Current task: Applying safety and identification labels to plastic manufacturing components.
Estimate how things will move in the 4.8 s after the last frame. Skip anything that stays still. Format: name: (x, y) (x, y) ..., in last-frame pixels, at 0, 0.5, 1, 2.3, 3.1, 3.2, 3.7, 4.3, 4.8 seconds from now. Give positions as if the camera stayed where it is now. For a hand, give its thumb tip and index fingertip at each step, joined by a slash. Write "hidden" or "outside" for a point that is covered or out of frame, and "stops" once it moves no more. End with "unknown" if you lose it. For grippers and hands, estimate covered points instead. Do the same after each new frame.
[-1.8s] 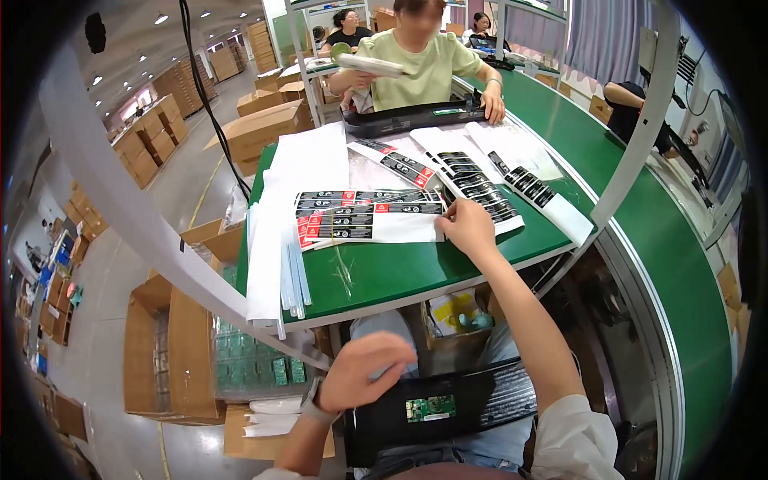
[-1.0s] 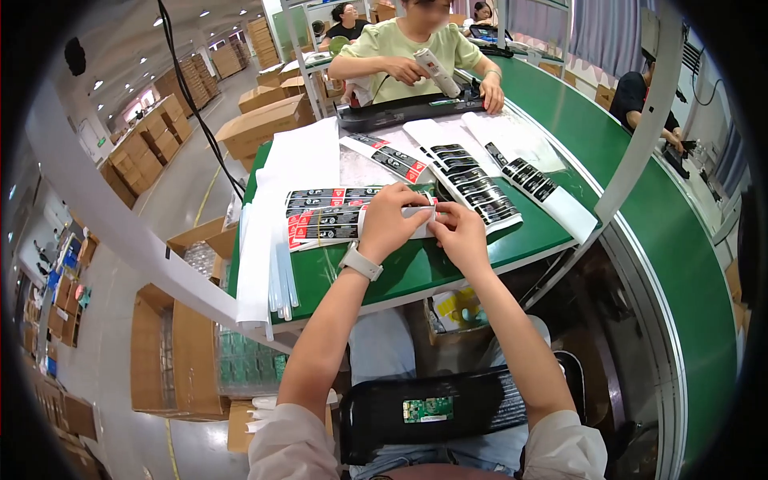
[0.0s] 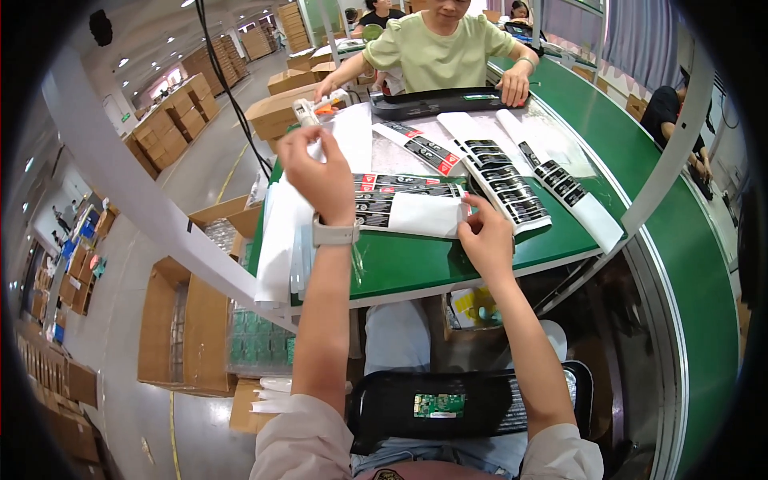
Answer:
black plastic console panel: (462, 406) (462, 406) (462, 406) (468, 376) (460, 381) stops
red and black warning label: hidden (404, 260) (410, 278) (464, 349) (425, 390) stops
left hand: (331, 134)/(327, 134) (440, 278)/(455, 267) (441, 296)/(450, 288) (387, 379)/(398, 356) (387, 377)/(373, 382) (387, 379)/(373, 383) (387, 386)/(371, 387) (388, 382)/(363, 380) (387, 383)/(361, 385)
right hand: (462, 223)/(464, 202) (465, 244)/(458, 248) (461, 272)/(456, 273) (509, 366)/(514, 355) (471, 389)/(479, 390) (472, 389)/(481, 391) (471, 392)/(479, 394) (471, 390)/(479, 392) (483, 396)/(494, 387)

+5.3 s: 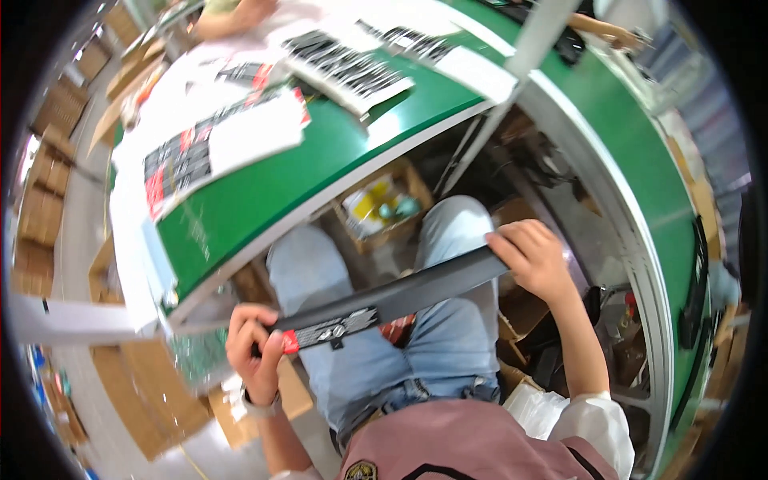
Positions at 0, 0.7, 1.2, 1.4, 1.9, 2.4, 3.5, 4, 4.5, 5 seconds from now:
black plastic console panel: (402, 298) (665, 163) (648, 137) (648, 137) (648, 137) hidden hidden hidden hidden hidden
white backing sheet of warning labels: (216, 150) (216, 150) (217, 165) (222, 158) (227, 157) (234, 156) (234, 152) stops
left hand: (280, 336)/(264, 351) (301, 300)/(300, 309) (208, 202)/(198, 187) (226, 174)/(212, 158) (229, 167)/(219, 162) (222, 170)/(219, 168) (232, 165)/(226, 166) (236, 169)/(226, 173) (232, 166)/(227, 171) (234, 163)/(226, 168)
right hand: (505, 261)/(490, 240) (675, 205)/(677, 195) (477, 91)/(470, 68) (269, 147)/(242, 123) (243, 144)/(235, 135) (248, 154)/(238, 144) (257, 149)/(242, 142) (259, 145)/(243, 140) (264, 143)/(245, 139) (268, 144)/(244, 139)

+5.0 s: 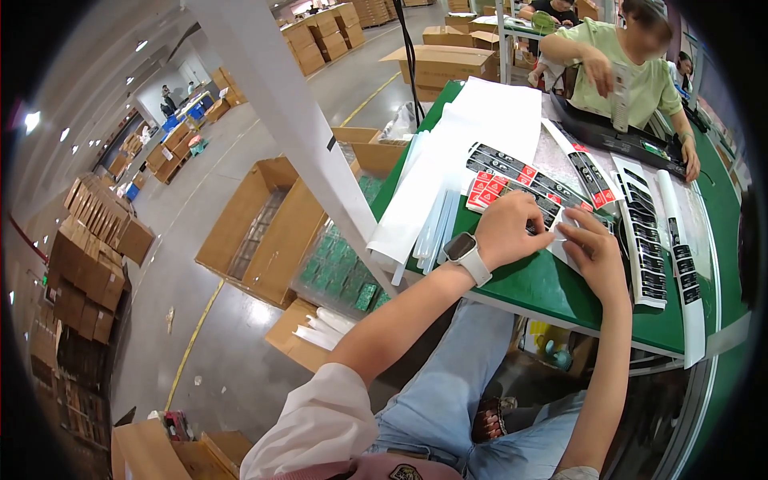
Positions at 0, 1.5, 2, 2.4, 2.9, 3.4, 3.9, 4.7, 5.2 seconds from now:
black plastic console panel: (622, 142) (622, 142) (622, 142) (622, 142) (622, 142) hidden outside (540, 412) (533, 400)
red and black warning label: hidden (523, 233) (541, 276) (612, 371) hidden hidden hidden (646, 386) (493, 410)
left hand: (543, 234)/(535, 230) (544, 275)/(542, 270) (561, 329)/(563, 325) (543, 377)/(541, 377) (534, 422)/(535, 422) (531, 435)/(529, 436) (603, 424)/(670, 378) (473, 378)/(480, 354) (456, 350)/(475, 357)
right hand: (569, 246)/(562, 226) (558, 265)/(558, 262) (585, 298)/(584, 305) (658, 398)/(663, 398) unknown

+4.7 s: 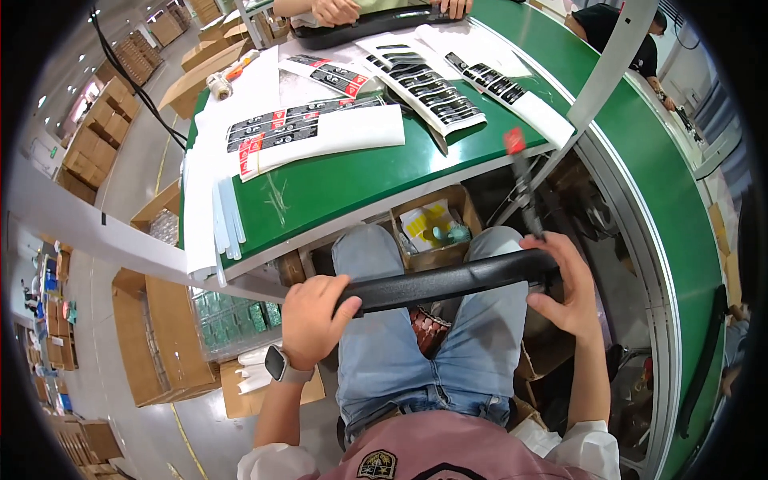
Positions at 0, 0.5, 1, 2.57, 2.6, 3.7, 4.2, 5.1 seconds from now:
black plastic console panel: (438, 284) (443, 285) (433, 294) (425, 315) (426, 315) (419, 294) (622, 272) (672, 179)
black plastic console panel: (378, 23) (378, 23) (378, 23) (378, 23) (378, 23) (378, 23) (378, 23) (711, 288)
red and black warning label: (524, 186) (381, 317) (369, 305) (358, 319) (359, 319) (344, 309) hidden hidden
left hand: (358, 304)/(346, 281) (303, 293)/(338, 287) (330, 314)/(321, 318) (324, 320)/(296, 326) (324, 320)/(297, 325) (305, 308)/(291, 318) (273, 274)/(281, 284) (394, 272)/(396, 280)
right hand: (532, 298)/(542, 235) (440, 312)/(441, 300) (417, 300)/(422, 295) (404, 307)/(418, 308) (405, 307)/(418, 308) (494, 296)/(470, 270) (653, 349)/(665, 336) (675, 344)/(688, 338)

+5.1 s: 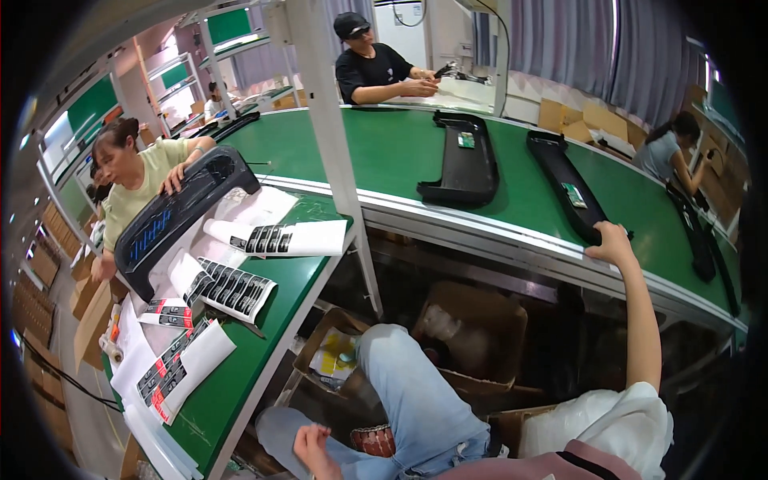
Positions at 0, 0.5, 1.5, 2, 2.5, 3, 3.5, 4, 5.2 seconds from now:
black plastic console panel: (570, 190) (524, 264) (386, 416) stops
left hand: (316, 424)/(322, 429) (501, 313)/(481, 270) (272, 454)/(266, 445) (202, 369)/(187, 355) (196, 366)/(187, 359) (195, 367)/(188, 358) (193, 363)/(188, 359) (191, 365)/(186, 361) (218, 432)/(202, 431)
right hand: (590, 251)/(597, 232) (501, 366)/(507, 350) (200, 354)/(188, 340) (202, 356)/(204, 350) (200, 354)/(204, 348) (198, 350)/(193, 345) (197, 345)/(194, 341) (196, 342)/(188, 340) (228, 416)/(210, 412)

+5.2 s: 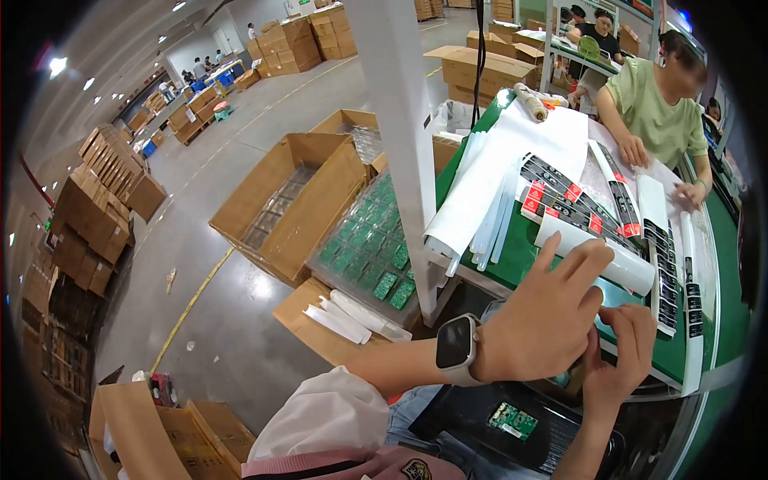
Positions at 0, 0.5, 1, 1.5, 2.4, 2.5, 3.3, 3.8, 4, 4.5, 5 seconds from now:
black plastic console panel: (516, 426) (516, 426) (509, 429) (500, 437) (493, 444) (492, 445) (488, 446) (490, 449) (490, 449) (501, 447) (496, 435)
red and black warning label: hidden (601, 363) (595, 398) (528, 424) (488, 424) (487, 423) (481, 426) (483, 425) (484, 425) (486, 417) (505, 412)
left hand: (583, 329)/(581, 306) (572, 376)/(578, 355) (492, 379)/(492, 369) (464, 413)/(496, 389) (461, 402)/(447, 397) (460, 401)/(446, 397) (456, 403)/(436, 387) (458, 401)/(436, 385) (459, 401)/(435, 387) (464, 391)/(438, 381) (466, 358)/(451, 354)
right hand: (590, 330)/(604, 316) (605, 387)/(613, 390) (598, 441)/(608, 437) (548, 461)/(557, 456) (518, 444)/(524, 452) (518, 444)/(524, 453) (513, 448)/(520, 456) (514, 446)/(520, 455) (513, 445)/(520, 455) (482, 450)/(493, 418) outside

